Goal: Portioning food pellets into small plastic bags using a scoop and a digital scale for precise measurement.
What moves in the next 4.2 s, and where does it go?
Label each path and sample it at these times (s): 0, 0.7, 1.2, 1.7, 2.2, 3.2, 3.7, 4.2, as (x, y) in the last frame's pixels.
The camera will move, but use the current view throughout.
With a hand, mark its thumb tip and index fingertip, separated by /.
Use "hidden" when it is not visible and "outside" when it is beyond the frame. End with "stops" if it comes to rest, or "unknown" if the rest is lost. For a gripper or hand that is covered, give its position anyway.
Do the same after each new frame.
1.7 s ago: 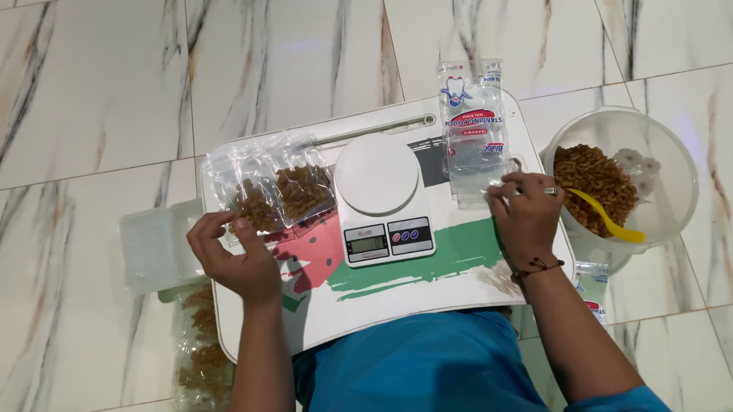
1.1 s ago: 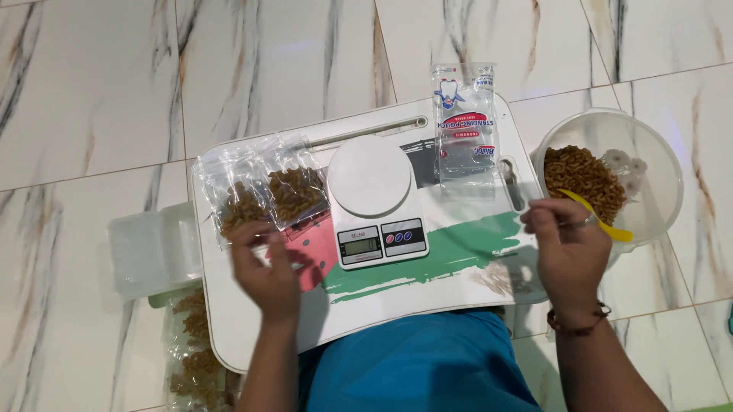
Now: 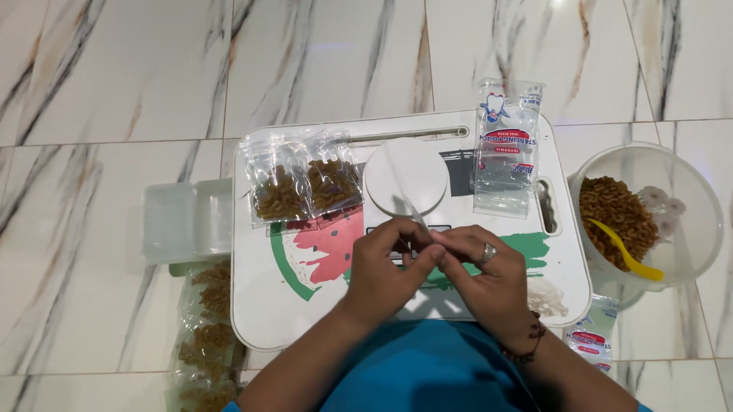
yellow plastic scoop: (622, 251) (622, 251) (622, 251) (622, 251) (622, 251) (620, 207) (620, 193) (608, 198)
small clear zip pouch: (407, 200) (415, 205) (432, 204) (438, 230) (440, 215) (371, 207) (368, 214) (359, 218)
left hand: (447, 248)/(426, 245) (427, 227)/(423, 239) (414, 231)/(413, 241) (456, 239)/(448, 180) (450, 234)/(435, 189) (408, 215)/(369, 172) (398, 226)/(362, 177) (386, 227)/(359, 179)
right hand: (435, 253)/(435, 233) (431, 237)/(428, 223) (444, 217)/(444, 236) (456, 219)/(462, 242) (424, 235)/(432, 204) (601, 204)/(612, 198) (609, 200)/(611, 201) (612, 206)/(595, 200)

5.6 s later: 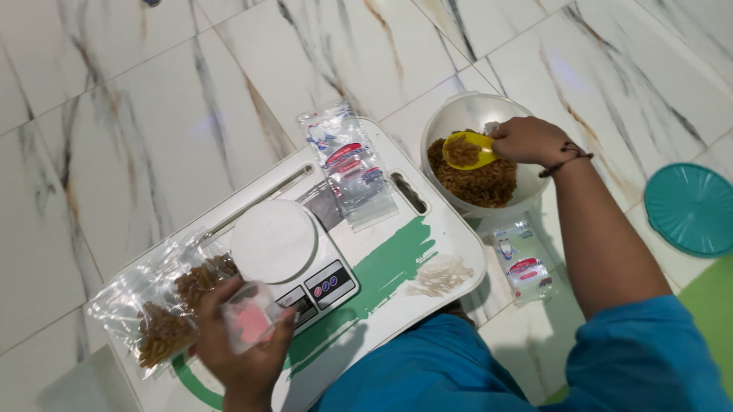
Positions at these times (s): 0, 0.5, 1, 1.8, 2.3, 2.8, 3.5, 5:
yellow plastic scoop: (488, 149) (379, 188) (289, 232) (316, 205) (329, 201) (351, 188) (406, 184) (327, 239)
small clear zip pouch: (249, 317) (289, 272) (278, 268) (273, 260) (288, 243) (278, 237) (278, 237) (276, 262)
left hand: (291, 303)/(236, 280) (314, 277)/(256, 249) (292, 272)/(226, 255) (289, 282)/(208, 243) (287, 283)/(248, 225) (183, 306)/(170, 300) outside/(60, 389) (293, 307)/(237, 264)
right hand: (502, 149)/(497, 143) (384, 181)/(378, 172) (292, 244)/(302, 240) (285, 231)/(296, 239) (311, 227)/(324, 223) (335, 210)/(338, 197) (382, 198)/(383, 197) (312, 270)/(319, 266)

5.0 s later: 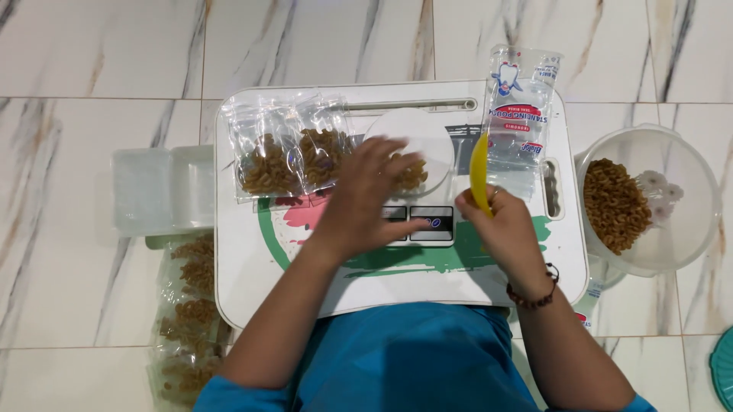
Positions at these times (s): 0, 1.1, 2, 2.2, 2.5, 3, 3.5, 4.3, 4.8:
yellow plastic scoop: (479, 183) (484, 224) (504, 219) (536, 218) (617, 210) (691, 224) (613, 219) stops
small clear zip pouch: (415, 174) (374, 192) (418, 160) (426, 161) (388, 149) (412, 158) stops
left hand: (431, 225)/(422, 155) (427, 212)/(458, 185) (477, 203)/(455, 98) (468, 194)/(479, 108) (460, 199)/(475, 105) (176, 183)/(184, 168) (179, 180)/(192, 171) (177, 179)/(198, 168) (417, 188)/(409, 153)
right hand: (458, 203)/(460, 203) (468, 244)/(491, 207) (492, 244)/(515, 210) (517, 240)/(543, 231) (594, 225)/(622, 235) (697, 231)/(697, 207) (620, 233)/(612, 221) (615, 246)/(611, 226) (614, 237)/(611, 216)

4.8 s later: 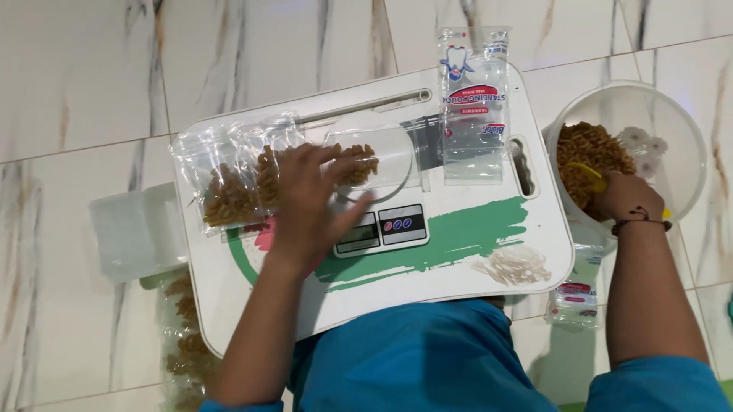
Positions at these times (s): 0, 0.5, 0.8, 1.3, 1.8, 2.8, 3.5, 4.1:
yellow plastic scoop: (597, 183) (606, 179) (611, 172) (597, 162) (638, 145) (579, 167) (633, 186) (630, 165)
small clear zip pouch: (370, 162) (398, 156) (391, 165) (395, 171) (401, 168) (388, 162) (392, 171) (392, 171)
left hand: (372, 195)/(355, 162) (420, 182)/(435, 111) (426, 181)/(431, 112) (430, 196)/(424, 125) (434, 194)/(429, 125) (446, 202)/(459, 120) (163, 242)/(182, 230) (173, 239)/(188, 230)
right hand: (605, 205)/(600, 183) (610, 192)/(618, 182) (622, 184)/(625, 188) (609, 176)/(601, 177) (664, 163)/(654, 139) (593, 192)/(593, 169) (636, 201)/(653, 197) (642, 162)/(648, 171)

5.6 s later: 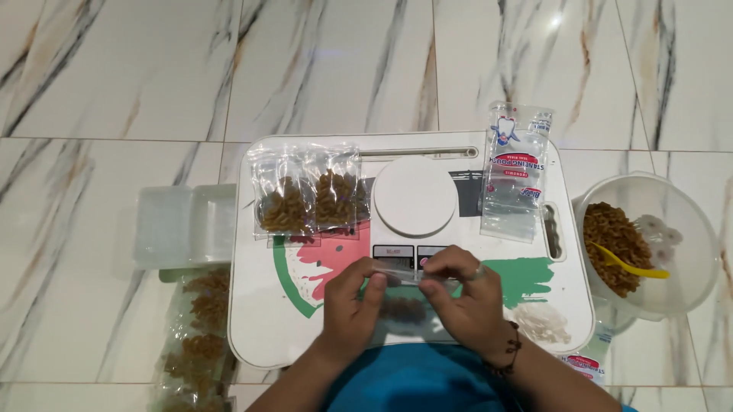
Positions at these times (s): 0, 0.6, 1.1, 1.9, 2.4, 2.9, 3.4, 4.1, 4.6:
small clear zip pouch: (401, 295) (395, 298) (371, 282) (316, 182) (329, 179) (329, 179) (338, 194) (381, 238) (371, 256)
left hand: (382, 279)/(394, 275) (384, 276)/(390, 285) (341, 238)/(364, 259) (314, 185)/(299, 168) (311, 169)/(294, 155) (326, 140)/(318, 131) (338, 169)/(338, 170) (377, 191)/(378, 198) (359, 210)/(366, 199)
right hand: (420, 285)/(427, 270) (398, 282)/(404, 289) (396, 276)/(391, 245) (327, 182)/(338, 172) (473, 196)/(477, 180) (487, 206)/(490, 192) (428, 210)/(429, 181) (398, 191)/(384, 192) (389, 213)/(379, 195)

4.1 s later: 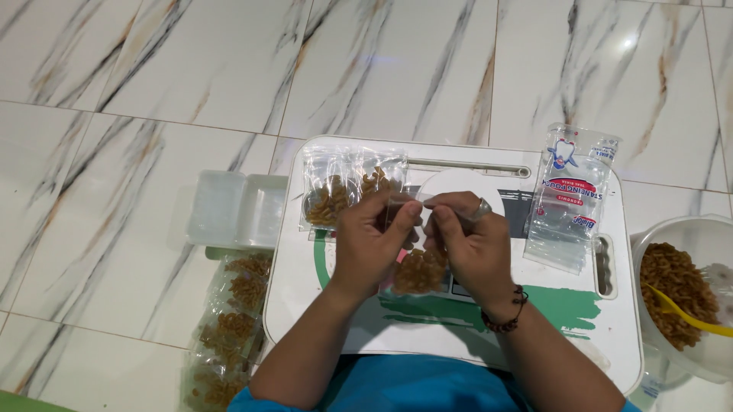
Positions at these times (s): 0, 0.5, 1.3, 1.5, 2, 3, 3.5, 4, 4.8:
small clear zip pouch: (419, 252) (407, 268) (419, 251) (415, 253) (363, 204) (359, 196) stops
small clear zip pouch: hidden hidden hidden hidden hidden hidden (564, 240) (563, 253) (435, 208)
left hand: (420, 205)/(420, 212) (400, 222)/(408, 211) (393, 217)/(424, 230) (391, 216)/(422, 234) (323, 144)/(317, 130) (393, 205)/(397, 206) (440, 230)/(447, 230) (433, 227)/(441, 229) (449, 243)/(445, 226)
right hand: (441, 207)/(428, 206) (430, 228)/(422, 208) (450, 210)/(449, 208) (444, 214)/(436, 229) (382, 214)/(388, 186) (560, 259)/(573, 237) (562, 267)/(575, 267) (568, 281)/(576, 279) (451, 235)/(446, 209)

